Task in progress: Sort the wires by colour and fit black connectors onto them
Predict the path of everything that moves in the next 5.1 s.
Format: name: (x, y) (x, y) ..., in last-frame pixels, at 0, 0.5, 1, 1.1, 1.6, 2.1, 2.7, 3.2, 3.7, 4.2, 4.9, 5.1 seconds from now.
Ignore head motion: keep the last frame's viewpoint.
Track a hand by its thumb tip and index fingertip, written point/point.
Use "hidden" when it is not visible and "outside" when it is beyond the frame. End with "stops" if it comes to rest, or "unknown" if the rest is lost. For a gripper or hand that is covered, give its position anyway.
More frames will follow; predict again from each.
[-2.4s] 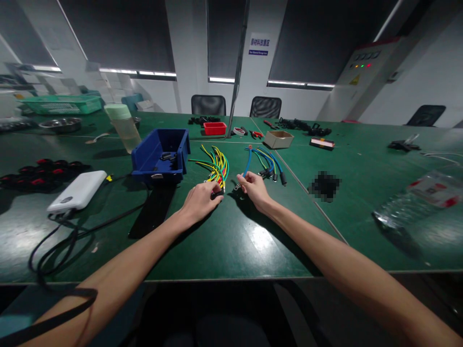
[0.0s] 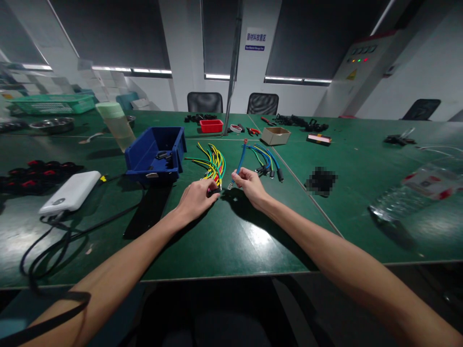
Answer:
blue wire with metal terminal: (242, 160) (245, 163) (249, 166) (249, 166) (246, 164) (243, 165) (246, 165) (245, 164) (243, 165) (243, 167) (243, 172) (243, 171)

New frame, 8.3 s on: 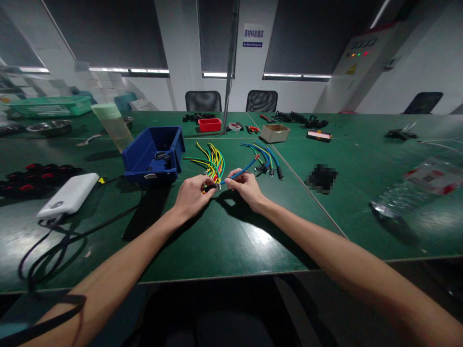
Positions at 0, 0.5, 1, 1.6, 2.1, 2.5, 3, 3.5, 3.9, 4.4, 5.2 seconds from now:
right hand: (225, 180)/(230, 179) (224, 182)/(229, 181) (223, 183)/(227, 182) (223, 183)/(227, 183) (223, 184)/(226, 183) (223, 184)/(226, 183) (223, 185)/(225, 184) (222, 186)/(226, 185) (221, 187)/(224, 186) (223, 185)/(225, 184) (227, 178)/(230, 178)

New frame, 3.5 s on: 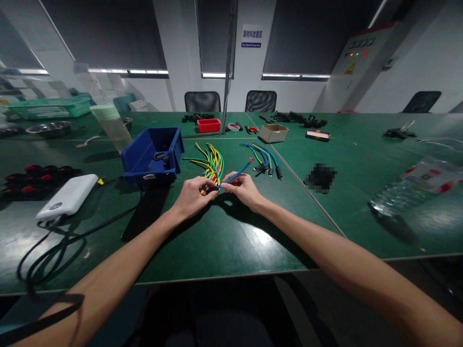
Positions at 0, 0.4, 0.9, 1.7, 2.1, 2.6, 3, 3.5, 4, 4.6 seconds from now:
left hand: (217, 192)/(217, 190) (217, 192)/(217, 190) (217, 191)/(220, 186) (218, 190)/(220, 182) stops
right hand: (221, 186)/(224, 185) (220, 187)/(223, 186) (222, 185)/(224, 184) (226, 178)/(229, 178) stops

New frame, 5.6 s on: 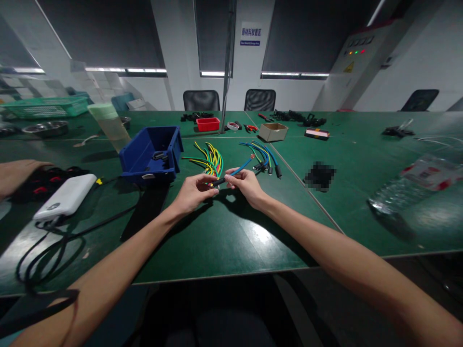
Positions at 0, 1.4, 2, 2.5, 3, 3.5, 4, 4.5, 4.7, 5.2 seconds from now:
blue wire with metal terminal: (239, 169) (237, 169) (232, 165) (233, 164) (241, 161) (252, 151) (262, 149) (267, 149) (267, 151) (265, 153)
black connector sleeve: (218, 182) (219, 184) (219, 186) (222, 185) (229, 180) (246, 172) (258, 167) (263, 166) hidden hidden
left hand: (221, 193)/(219, 182) (221, 190)/(218, 187) (223, 193)/(220, 187) (223, 193)/(221, 186) (193, 179)/(198, 174) (200, 183)/(203, 180) (199, 180)/(202, 178) (197, 174)/(199, 173) (195, 171)/(197, 169) (192, 169)/(194, 166)
right hand: (225, 177)/(226, 175) (221, 180)/(225, 171) (221, 181)/(220, 173) (222, 179)/(223, 168) (231, 172)/(233, 165) (245, 164)/(244, 164) (259, 161)/(262, 154) (267, 161)/(268, 157) (268, 162)/(269, 159) (269, 163)/(268, 162)

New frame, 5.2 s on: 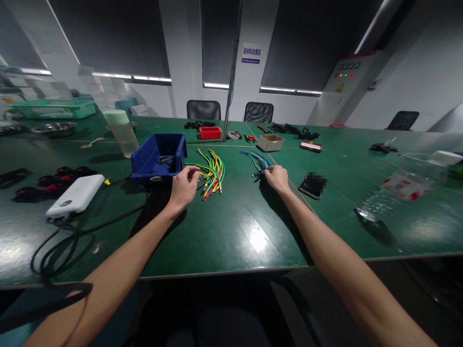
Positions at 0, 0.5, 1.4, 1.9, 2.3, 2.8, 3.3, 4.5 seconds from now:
yellow wire: (202, 169) (202, 168) (202, 167) (202, 167) (202, 167) (201, 167) (201, 168) (185, 166)
left hand: (199, 173)/(200, 171) (197, 170)/(198, 168) (198, 169)/(199, 168) (199, 169)/(200, 168) (196, 168)/(197, 165) (193, 166)/(196, 164) (193, 166)/(195, 164) (171, 162)/(174, 160)
right hand: (267, 171)/(267, 170) (266, 169)/(267, 169) (266, 167)/(269, 168) (266, 169)/(262, 165) (265, 170)/(260, 170) (263, 170)/(259, 170) (261, 170)/(257, 170) (246, 182)/(242, 178)

